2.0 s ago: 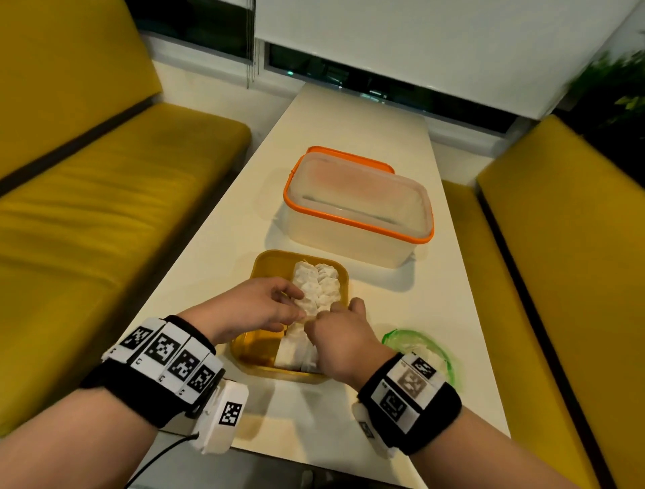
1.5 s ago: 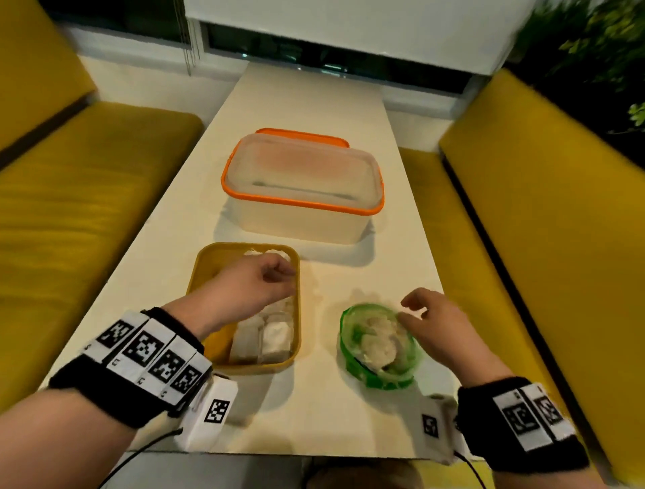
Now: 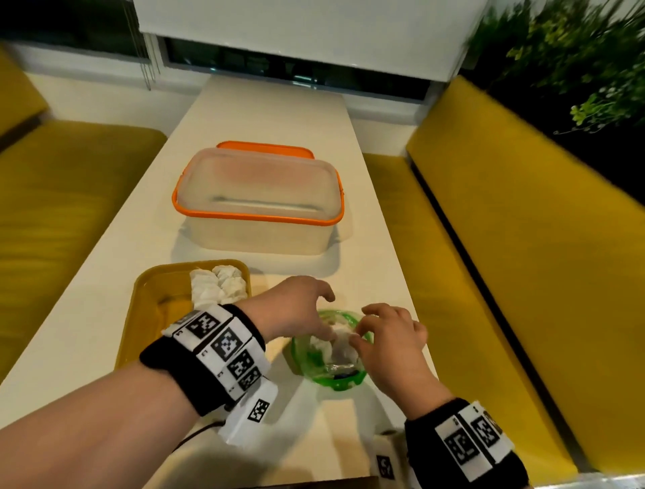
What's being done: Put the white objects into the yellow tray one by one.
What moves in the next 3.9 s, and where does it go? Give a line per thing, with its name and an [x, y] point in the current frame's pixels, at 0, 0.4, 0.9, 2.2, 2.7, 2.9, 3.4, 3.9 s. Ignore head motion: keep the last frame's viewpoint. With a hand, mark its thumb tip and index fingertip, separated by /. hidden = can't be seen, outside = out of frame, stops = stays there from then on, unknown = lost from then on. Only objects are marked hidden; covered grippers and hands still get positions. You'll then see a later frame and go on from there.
small bunch of white tea bags: [341, 343] [339, 304] [299, 281] [298, 310] [268, 299] [264, 295] [271, 300] [248, 294]
left hand: [335, 334]/[334, 293] [347, 307]/[335, 305] [311, 275]/[319, 270] [309, 300]/[321, 301] [288, 304]/[299, 294] [290, 303]/[296, 297] [279, 293]/[294, 294] [271, 298]/[280, 291]
right hand: [349, 330]/[349, 329] [353, 296]/[348, 296] [336, 333]/[335, 334] [322, 312]/[322, 305] [346, 346]/[334, 346] [342, 327]/[340, 328] [284, 307]/[285, 302] [343, 342]/[331, 339]

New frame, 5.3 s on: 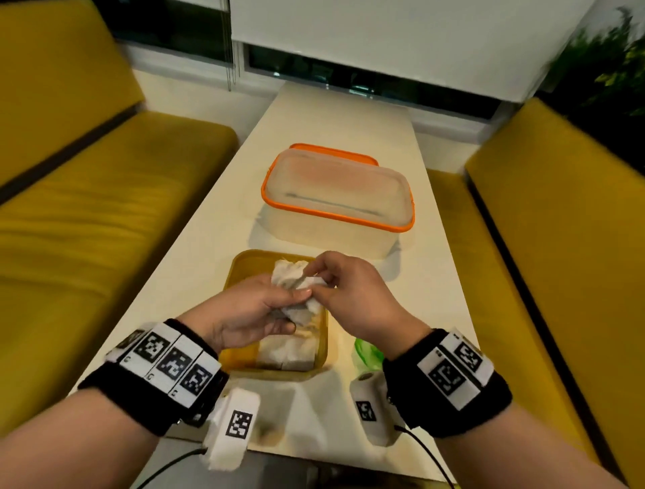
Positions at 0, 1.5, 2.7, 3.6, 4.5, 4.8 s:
small bunch of white tea bags: [305, 297] [229, 289] [255, 269] [254, 280] [262, 274] [262, 274]
bunch of white tea bags: hidden hidden hidden hidden [386, 354] [407, 344]
left hand: [313, 292]/[323, 288] [249, 297]/[249, 299] [251, 275]/[253, 267] [235, 289]/[232, 279] [371, 318]/[369, 304] [403, 334]/[401, 302]
right hand: [310, 286]/[302, 275] [269, 322]/[268, 320] [252, 251]/[250, 251] [264, 265]/[265, 265] [398, 355]/[389, 347] [422, 336]/[420, 338]

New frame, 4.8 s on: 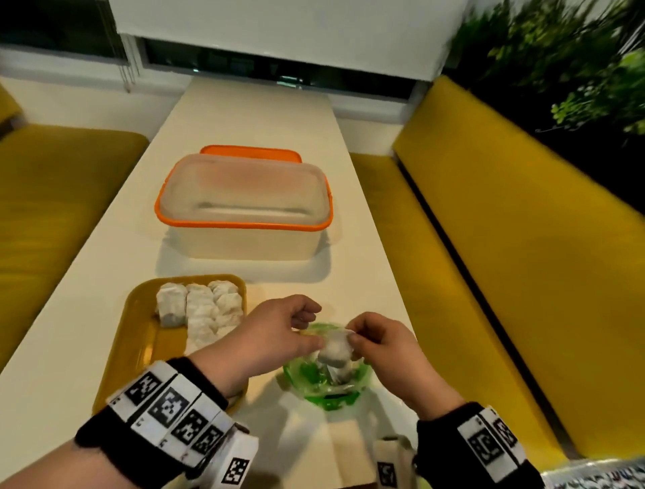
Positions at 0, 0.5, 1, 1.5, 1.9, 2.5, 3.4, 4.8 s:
bunch of white tea bags: [336, 350] [279, 316] [249, 327] [267, 329] [280, 328] [257, 324] [263, 331] [234, 319]
left hand: [327, 343]/[323, 307] [293, 309]/[310, 302] [263, 332]/[276, 322] [289, 327]/[296, 319] [308, 308]/[314, 319] [276, 325]/[292, 311] [290, 330]/[294, 318] [262, 290]/[273, 302]
right hand: [350, 338]/[346, 342] [343, 353]/[336, 335] [328, 367]/[333, 341] [358, 348]/[342, 346] [339, 334]/[335, 332] [318, 374]/[319, 365] [339, 350]/[338, 354] [326, 340]/[325, 340]

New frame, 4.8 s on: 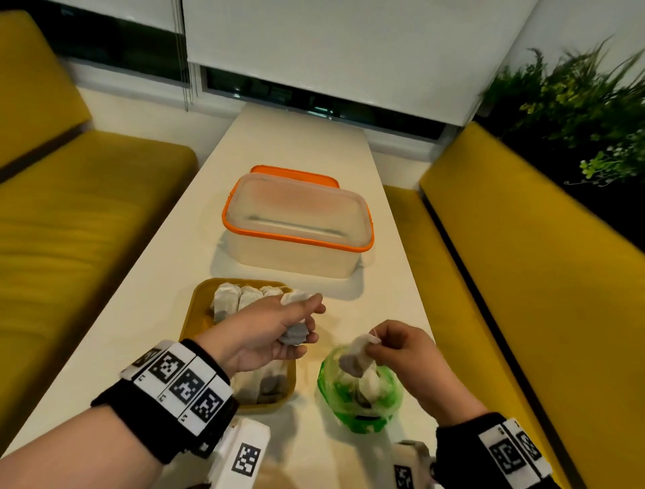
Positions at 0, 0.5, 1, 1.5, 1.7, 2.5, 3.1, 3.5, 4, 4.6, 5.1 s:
bunch of white tea bags: [294, 319] [303, 343] [274, 335] [308, 350] [318, 356] [293, 362] [169, 336] [150, 338] [175, 322] [139, 332] [163, 324]
left hand: [323, 295]/[327, 309] [324, 348]/[337, 340] [301, 316]/[310, 322] [332, 337]/[336, 339] [343, 344]/[343, 345] [318, 365]/[317, 350] [182, 334]/[194, 326] [169, 336]/[182, 329] [195, 320]/[195, 311] [153, 334]/[167, 318] [182, 330]/[188, 318]
right hand: [367, 350]/[368, 349] [345, 335]/[349, 332] [359, 382]/[358, 362] [371, 374]/[375, 372] [385, 362]/[386, 358] [296, 345]/[284, 333] [217, 290]/[216, 295] [230, 294]/[220, 302] [188, 301]/[182, 295] [221, 300]/[213, 304] [165, 311]/[162, 305]

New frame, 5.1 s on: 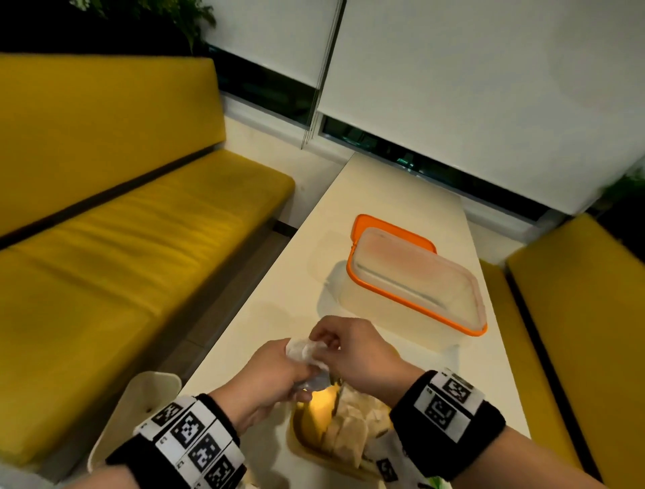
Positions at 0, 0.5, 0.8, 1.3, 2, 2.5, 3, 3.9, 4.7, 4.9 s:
bunch of white tea bags: [308, 362] [298, 346] [292, 345] [318, 347] [302, 330] [329, 368] stops
left hand: [318, 372]/[323, 361] [304, 343]/[309, 335] [295, 341]/[302, 336] [325, 346]/[325, 342] [303, 323]/[307, 331] [314, 355]/[321, 344] [305, 351]/[310, 346] [311, 365]/[311, 357] [313, 360]/[313, 356] [317, 359]/[313, 357]
right hand: [311, 350]/[308, 342] [339, 354]/[332, 354] [341, 349]/[341, 353] [322, 334]/[321, 329] [331, 356]/[326, 359] [327, 346]/[326, 346] [334, 362]/[328, 355] [319, 421]/[317, 406] [339, 352]/[337, 352] [371, 338]/[379, 338]

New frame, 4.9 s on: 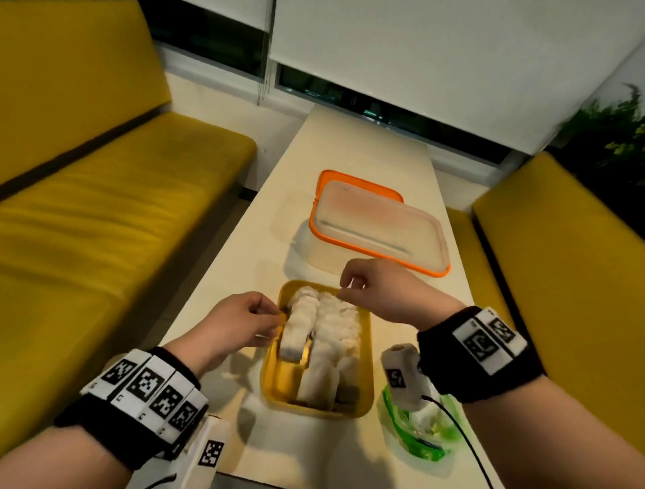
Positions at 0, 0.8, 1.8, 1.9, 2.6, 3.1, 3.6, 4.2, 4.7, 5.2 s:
green plastic bag: [421, 423] [455, 413] [437, 413] [435, 413] [431, 413] [434, 408] [422, 411] stops
white tea bag: hidden hidden [424, 395] [424, 395] [424, 395] [424, 395] [428, 392] [401, 337] [392, 362] [408, 367]
white tea bag: hidden hidden hidden hidden hidden hidden hidden [418, 396] [434, 408] [462, 384]
left hand: [282, 319]/[279, 317] [435, 388]/[443, 390] [429, 425]/[417, 367] [428, 425]/[415, 369] [421, 422]/[405, 373] [423, 409]/[411, 365] [432, 417]/[431, 358] [433, 338]/[435, 341] [415, 375]/[424, 365] [451, 336]/[450, 371]
right hand: [334, 291]/[343, 290] [473, 416]/[466, 414] [443, 432]/[451, 394] [443, 433]/[450, 394] [439, 429]/[447, 391] [446, 416]/[445, 379] [445, 395]/[457, 406] [431, 399]/[423, 380] [437, 407]/[446, 397] [464, 380]/[467, 375]

